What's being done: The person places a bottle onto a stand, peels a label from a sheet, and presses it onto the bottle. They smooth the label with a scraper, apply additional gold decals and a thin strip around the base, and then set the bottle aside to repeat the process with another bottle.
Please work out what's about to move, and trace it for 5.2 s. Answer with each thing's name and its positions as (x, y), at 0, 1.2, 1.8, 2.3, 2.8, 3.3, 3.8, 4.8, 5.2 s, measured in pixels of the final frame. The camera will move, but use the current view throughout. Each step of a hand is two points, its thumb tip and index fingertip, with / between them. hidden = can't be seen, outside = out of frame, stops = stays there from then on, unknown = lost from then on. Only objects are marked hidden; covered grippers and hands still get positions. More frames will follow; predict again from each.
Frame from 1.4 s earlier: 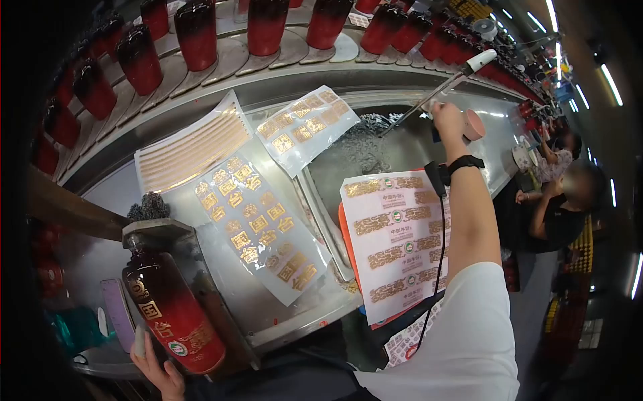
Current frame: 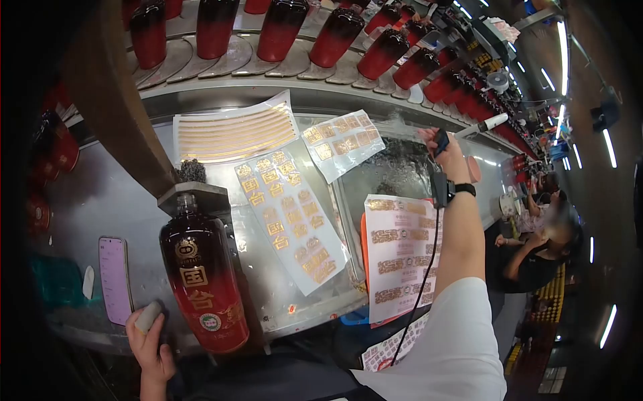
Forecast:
red and black bottle: (203, 281) (186, 283) (189, 278) (190, 271) (186, 277) (185, 281) (194, 275) stops
blue scraper: (440, 141) (397, 265) (307, 289) (269, 293) (388, 156) (380, 140) (387, 139) (243, 310) (229, 320)
square gold character decal: hidden hidden hidden hidden hidden hidden (379, 114) (191, 268) (184, 275)
left hand: (167, 344)/(157, 316) (191, 375)/(199, 373) (187, 370)/(190, 363) (212, 363)/(230, 366) (199, 348)/(143, 276) (215, 345)/(142, 262) (212, 345)/(140, 260) (183, 288)/(138, 221) (174, 281)/(145, 216)
right hand: (443, 128)/(434, 129) (377, 223)/(374, 212) (297, 253)/(279, 259) (230, 256)/(220, 242) (380, 133)/(380, 140) (366, 125)/(375, 128) (381, 111)/(386, 110) (206, 262)/(217, 224) (190, 275)/(202, 225)

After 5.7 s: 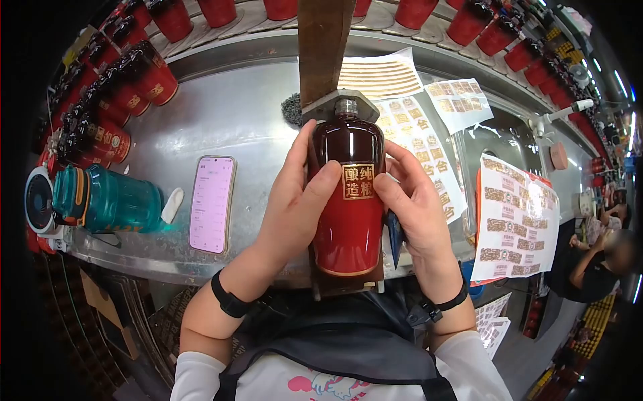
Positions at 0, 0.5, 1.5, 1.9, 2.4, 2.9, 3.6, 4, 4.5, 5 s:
blue scraper: (394, 236) (392, 236) (394, 237) (394, 237) (393, 239) (392, 238) (392, 238) (392, 239) (414, 217) (388, 234)
left hand: (342, 167)/(315, 127) (350, 173)/(317, 125) (322, 158)/(319, 128) (324, 160)/(321, 127) (345, 172)/(320, 128) (344, 169)/(321, 128) (353, 168)/(327, 126) (352, 176)/(321, 124) (315, 148)/(323, 125) (350, 177)/(322, 125)
right hand: (370, 177)/(376, 141) (367, 177)/(374, 140) (372, 179)/(375, 142) (369, 182)/(373, 143) (368, 183)/(373, 143) (368, 181)/(374, 142) (367, 181)/(373, 141) (367, 182)/(373, 141) (416, 168)/(393, 161) (386, 234)/(400, 208)

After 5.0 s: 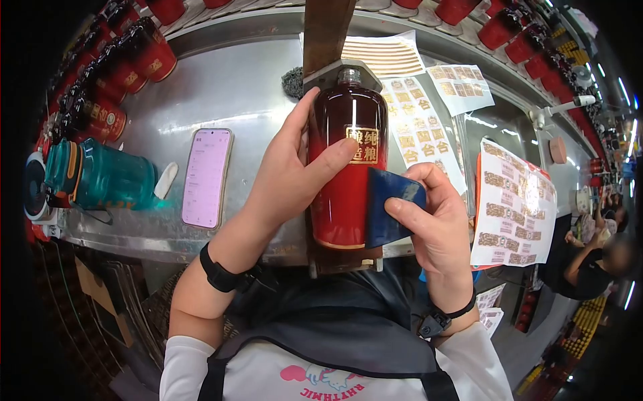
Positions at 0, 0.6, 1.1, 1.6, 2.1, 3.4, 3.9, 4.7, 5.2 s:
red and black bottle: (347, 165) (347, 166) (347, 165) (347, 167) (347, 165) (349, 165) (348, 165) (347, 191) (141, 345)
blue scraper: (390, 206) (386, 204) (388, 204) (386, 203) (386, 201) (397, 145) (378, 150) (442, 119) (445, 113)
square gold character decal: (363, 145) (363, 146) (363, 144) (364, 145) (365, 145) (357, 151) (359, 156) (362, 164) (141, 342)
left hand: (353, 143)/(324, 95) (352, 142)/(325, 96) (353, 141)/(324, 93) (354, 142)/(325, 95) (354, 142)/(324, 96) (347, 141)/(321, 90) (295, 101)/(327, 93) (361, 86)/(373, 102) (88, 325)/(86, 298)
right hand: (388, 205)/(403, 179) (384, 204)/(401, 178) (384, 202)/(402, 177) (382, 202)/(402, 178) (382, 201)/(403, 179) (401, 135)/(400, 116) (387, 155)/(377, 129) (412, 133)/(406, 100) (452, 117)/(442, 79)

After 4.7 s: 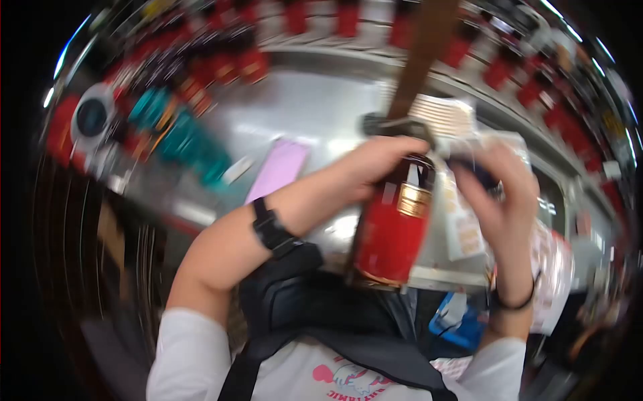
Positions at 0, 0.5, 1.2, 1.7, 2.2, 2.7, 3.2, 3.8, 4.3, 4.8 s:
red and black bottle: (397, 219) (172, 286) (167, 311) (179, 313) (171, 338) hidden hidden hidden hidden hidden
red and black bottle: hidden hidden hidden hidden hidden hidden hidden (444, 268) (400, 216) (417, 201)
blue scraper: (474, 172) (476, 168) (444, 181) (510, 165) (550, 143) (548, 86) (555, 115) (553, 243) (463, 231) (508, 226)
square gold character decal: (413, 200) (175, 282) hidden hidden hidden hidden hidden hidden hidden hidden
left hand: (425, 141)/(431, 155) (126, 246)/(136, 224) (152, 308)/(151, 312) (166, 315)/(166, 319) (160, 343)/(162, 351) (192, 357)/(190, 356) unknown
right hand: (454, 180)/(453, 156) (480, 171)/(477, 146) (431, 173)/(437, 159) (512, 153)/(509, 150) (552, 132)/(545, 123) (554, 71)/(548, 75) unknown

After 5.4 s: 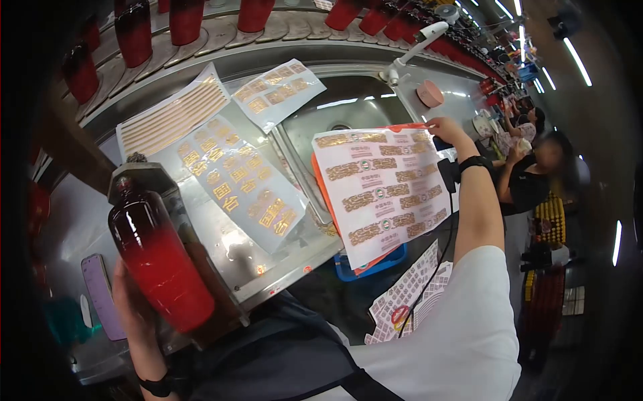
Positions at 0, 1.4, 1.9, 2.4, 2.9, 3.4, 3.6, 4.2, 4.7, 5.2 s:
blue scraper: hidden hidden hidden hidden hidden (239, 310) (235, 303) (232, 300) (228, 298) (239, 293)
gold band decal with green emblem: hidden hidden hidden (241, 277) (192, 336) (171, 292) stops
left hand: (113, 276)/(134, 243) (109, 279)/(113, 256) (105, 280)/(106, 255) (224, 339)/(169, 295) (170, 336)/(157, 333) (145, 307)/(143, 302) (145, 304)/(143, 299) (146, 301)/(144, 297) (148, 301)/(145, 296) (150, 299)/(105, 253)
right hand: (426, 131)/(423, 124) (411, 118)/(408, 105) (409, 125)/(408, 121) (258, 263)/(253, 253) (200, 340)/(184, 316) (193, 287)/(206, 279) (192, 284)/(207, 276) (187, 278)/(201, 273) (185, 277)/(199, 273) (189, 278)/(207, 270)

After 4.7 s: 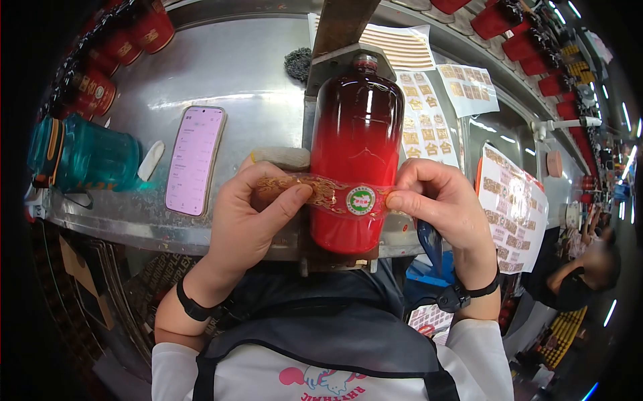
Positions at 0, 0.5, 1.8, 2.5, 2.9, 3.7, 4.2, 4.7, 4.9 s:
blue scraper: (429, 243) (430, 243) (433, 245) (447, 257) (431, 247) (431, 189) (415, 194) (429, 173) (407, 205)
gold band decal with green emblem: (357, 198) (355, 201) (351, 197) (361, 199) (352, 196) (349, 195) (347, 192) (344, 195) (339, 196)
left hand: (301, 197)/(298, 189) (319, 198)/(282, 110) (358, 196)/(326, 120) (356, 197)/(324, 122) (358, 196)/(324, 122) (359, 196)/(328, 125) (349, 190)/(329, 132) (342, 187)/(333, 140) (341, 188)/(335, 142)
right hand: (387, 199)/(401, 203) (384, 201)/(401, 204) (401, 194)/(402, 198) (417, 208)/(419, 207) (401, 195)/(403, 197) (455, 170)/(436, 160) (420, 197)/(419, 177) (418, 181)/(420, 162) (423, 202)/(419, 175)

